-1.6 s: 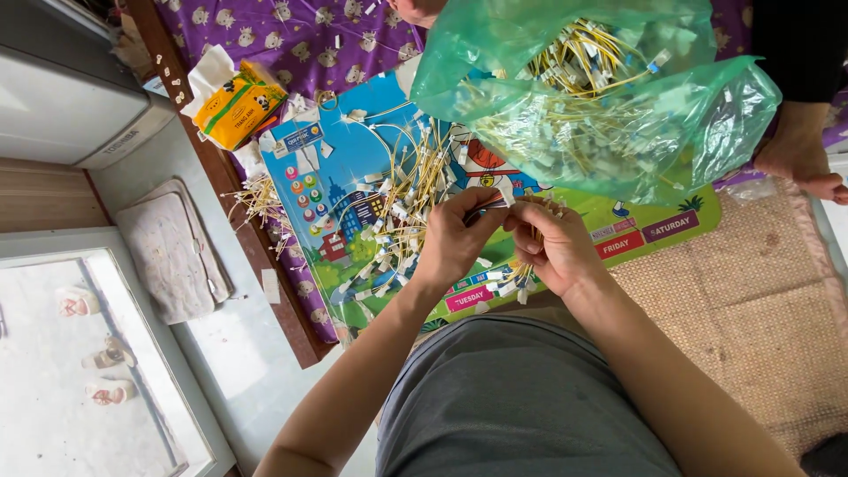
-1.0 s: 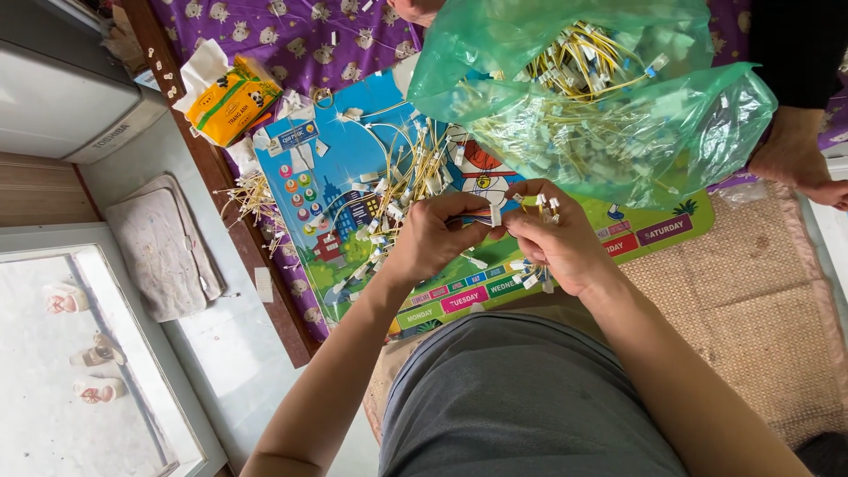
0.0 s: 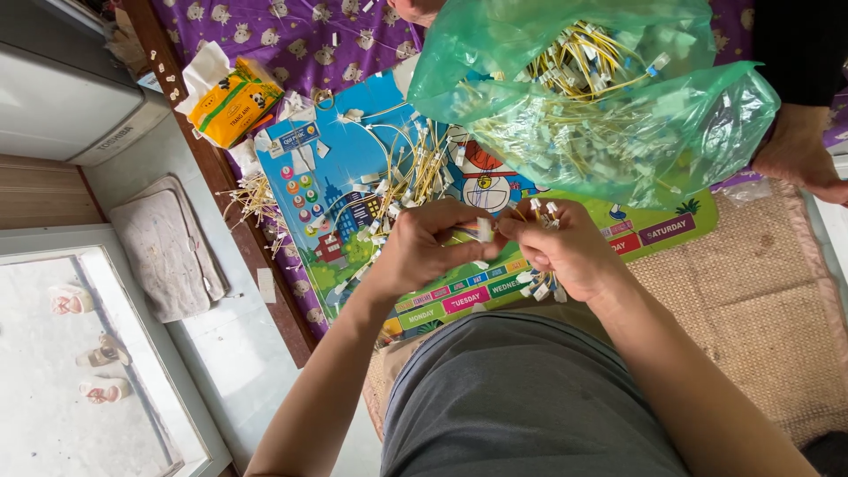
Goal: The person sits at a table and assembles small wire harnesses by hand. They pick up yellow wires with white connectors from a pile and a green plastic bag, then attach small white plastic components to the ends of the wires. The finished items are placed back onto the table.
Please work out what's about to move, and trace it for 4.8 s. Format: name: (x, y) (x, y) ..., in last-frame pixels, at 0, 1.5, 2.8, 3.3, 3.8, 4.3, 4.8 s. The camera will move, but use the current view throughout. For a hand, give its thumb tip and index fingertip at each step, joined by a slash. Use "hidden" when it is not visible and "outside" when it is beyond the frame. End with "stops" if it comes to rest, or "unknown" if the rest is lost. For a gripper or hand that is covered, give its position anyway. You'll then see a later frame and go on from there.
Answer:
bundle of yellow wires with white connectors: (545, 257) (572, 227) (564, 268) (562, 261) (557, 268) (568, 252) (566, 257)
white connector with multicoloured wires: (478, 229) (411, 167) (483, 179) (509, 183) (516, 210) (515, 204) (510, 224)
left hand: (495, 248)/(499, 225) (420, 178)/(423, 173) (487, 187)/(486, 180) (510, 189)/(508, 188) (522, 223)/(529, 211) (522, 218)/(524, 204) (502, 224)/(514, 213)
right hand: (507, 228)/(504, 237) (569, 169)/(553, 179) (529, 238)/(527, 237) (532, 224)/(527, 225) (538, 214)/(523, 217) (540, 215)/(529, 212) (522, 223)/(517, 226)

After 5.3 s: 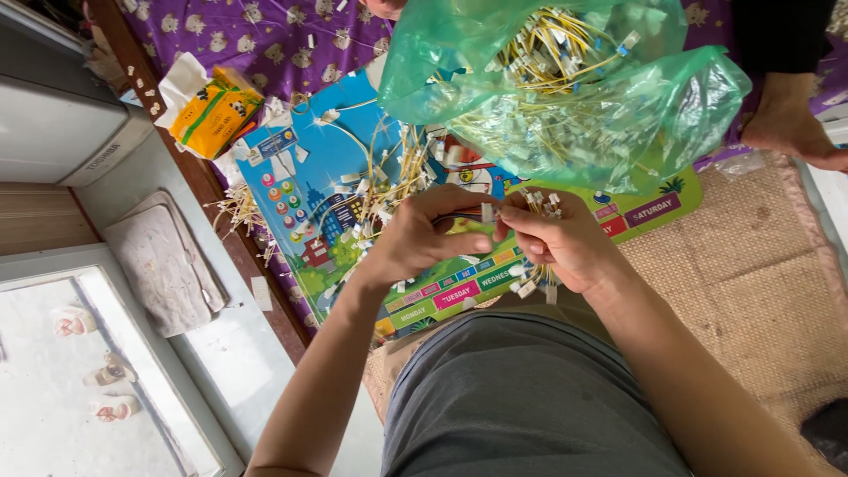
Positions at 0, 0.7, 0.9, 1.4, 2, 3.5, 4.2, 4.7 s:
bundle of yellow wires with white connectors: (541, 246) (574, 218) (597, 209) (518, 254) (535, 257) (530, 257) (521, 248) (566, 221)
white connector with multicoloured wires: (480, 213) (449, 205) (433, 208) (460, 237) (485, 173) (478, 229) (461, 212) (425, 255)
left hand: (497, 240)/(501, 208) (465, 218)/(452, 196) (439, 235)/(444, 231) (453, 241)/(456, 236) (484, 184)/(478, 181) (481, 233)/(490, 217) (479, 231)/(478, 204) (430, 263)/(436, 265)
right hand: (503, 215)/(497, 218) (550, 176)/(556, 185) (586, 155)/(594, 173) (475, 232)/(473, 229) (501, 222)/(499, 220) (490, 225)/(488, 233) (499, 209)/(494, 217) (579, 155)/(561, 173)

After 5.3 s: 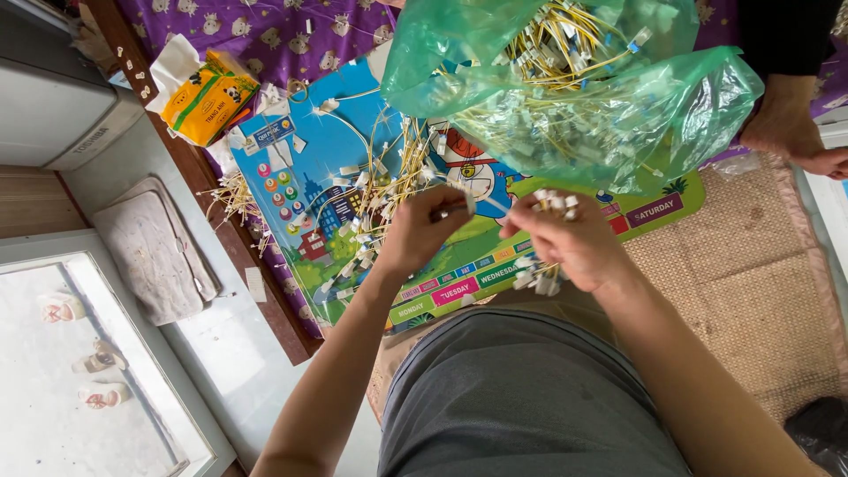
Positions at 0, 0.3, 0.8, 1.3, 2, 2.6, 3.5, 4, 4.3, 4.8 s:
bundle of yellow wires with white connectors: (546, 245) (583, 229) (574, 225) (543, 240) (546, 244) (544, 248) (562, 238) (550, 247) (508, 253) (597, 216)
white connector with multicoloured wires: (461, 204) (491, 185) (482, 187) (506, 186) (497, 204) (496, 224) (366, 153) (364, 154) (423, 171) (511, 195)
left hand: (470, 215)/(470, 203) (488, 191)/(485, 189) (476, 192)/(477, 189) (512, 191)/(519, 192) (499, 207)/(511, 192) (496, 218)/(509, 210) (378, 148)/(364, 145) (380, 163)/(374, 169) (444, 177)/(441, 180) (513, 200)/(512, 195)
right hand: (515, 216)/(508, 217) (555, 193)/(559, 187) (547, 181)/(545, 172) (520, 195)/(514, 192) (518, 215)/(508, 204) (508, 217)/(502, 219) (533, 216)/(541, 223) (534, 192)/(530, 190) (459, 221)/(454, 218) (566, 166)/(564, 162)

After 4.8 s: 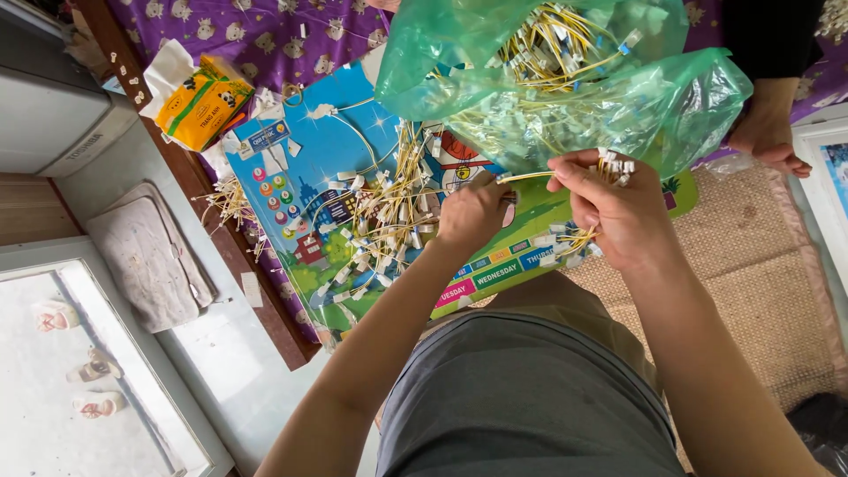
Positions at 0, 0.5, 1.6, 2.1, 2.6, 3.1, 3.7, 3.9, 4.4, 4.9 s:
bundle of yellow wires with white connectors: (590, 215) (567, 210) (545, 244) (534, 247) (537, 248) (560, 241) (526, 238) (527, 239) (569, 221) (552, 223)
white connector with multicoloured wires: (505, 196) (463, 189) (482, 212) (487, 223) (487, 224) (374, 185) (447, 217) (461, 230) (472, 268) (470, 247)
left hand: (507, 201)/(506, 195) (477, 191)/(476, 190) (486, 213)/(491, 199) (484, 218)/(496, 204) (499, 229)/(505, 209) (376, 194)/(375, 187) (447, 225)/(457, 211) (461, 239)/(470, 232) (468, 270)/(469, 268) (475, 250)/(474, 247)
right hand: (558, 165)/(555, 162) (526, 187)/(527, 186) (510, 212)/(500, 207) (506, 208)/(502, 211) (499, 213)/(496, 223) (557, 173)/(551, 188) (486, 214)/(474, 202) (488, 224)/(480, 208) (540, 187)/(535, 188) (511, 214)/(509, 209)

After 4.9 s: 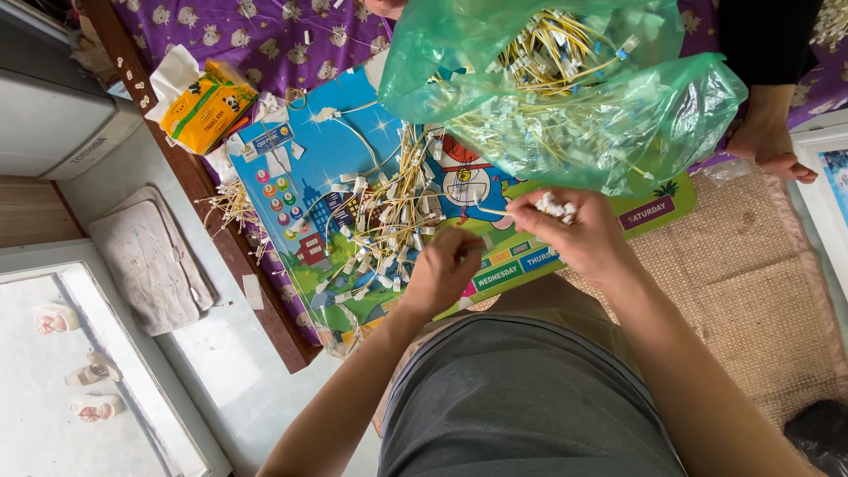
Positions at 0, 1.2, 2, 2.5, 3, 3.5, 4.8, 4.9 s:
bundle of yellow wires with white connectors: (556, 223) (540, 257) (535, 248) (556, 236) (538, 246) (498, 240) (522, 252) (521, 255)
white connector with multicoloured wires: (474, 248) (484, 237) (488, 236) (346, 203) (354, 184) (403, 171) (479, 216) (487, 225)
left hand: (479, 251)/(478, 247) (481, 236)/(488, 223) (491, 240)/(498, 229) (353, 204)/(349, 202) (364, 199)/(364, 196) (421, 176)/(413, 172) (485, 217)/(480, 210) (485, 220)/(490, 216)
right hand: (517, 213)/(514, 209) (501, 228)/(493, 230) (500, 227)/(489, 239) (532, 195)/(532, 203) (498, 214)/(493, 215) (454, 237)/(459, 219) (493, 217)/(485, 216) (500, 220)/(486, 218)

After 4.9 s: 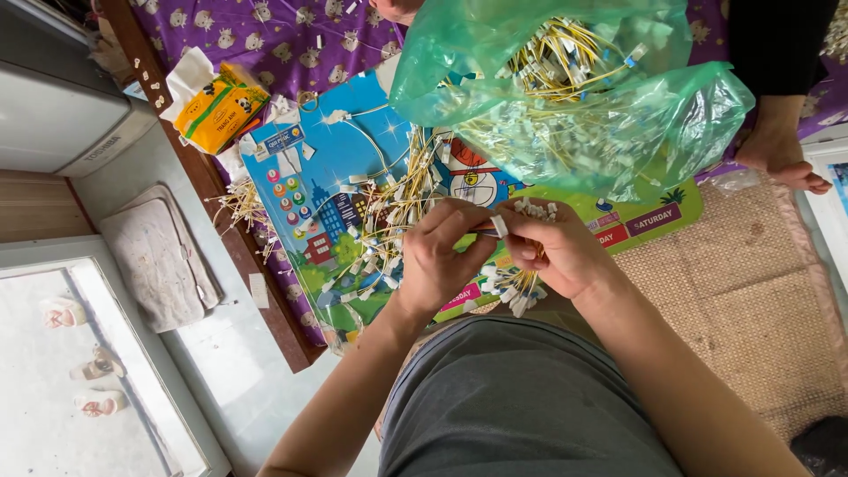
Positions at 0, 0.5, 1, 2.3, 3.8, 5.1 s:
bundle of yellow wires with white connectors: (525, 257) (534, 256) (534, 257) (557, 239) (565, 269) (551, 264)
white connector with multicoloured wires: (492, 227) (483, 221) (487, 232) (384, 156) (492, 172) (493, 225)
left hand: (490, 222)/(495, 218) (485, 222)/(490, 211) (480, 227)/(494, 217) (382, 167)/(379, 168) (491, 186)/(496, 183) (496, 236)/(500, 219)
right hand: (504, 222)/(491, 221) (509, 223)/(495, 216) (497, 225)/(491, 230) (539, 191)/(539, 188) (523, 246)/(524, 250) (524, 223)/(508, 221)

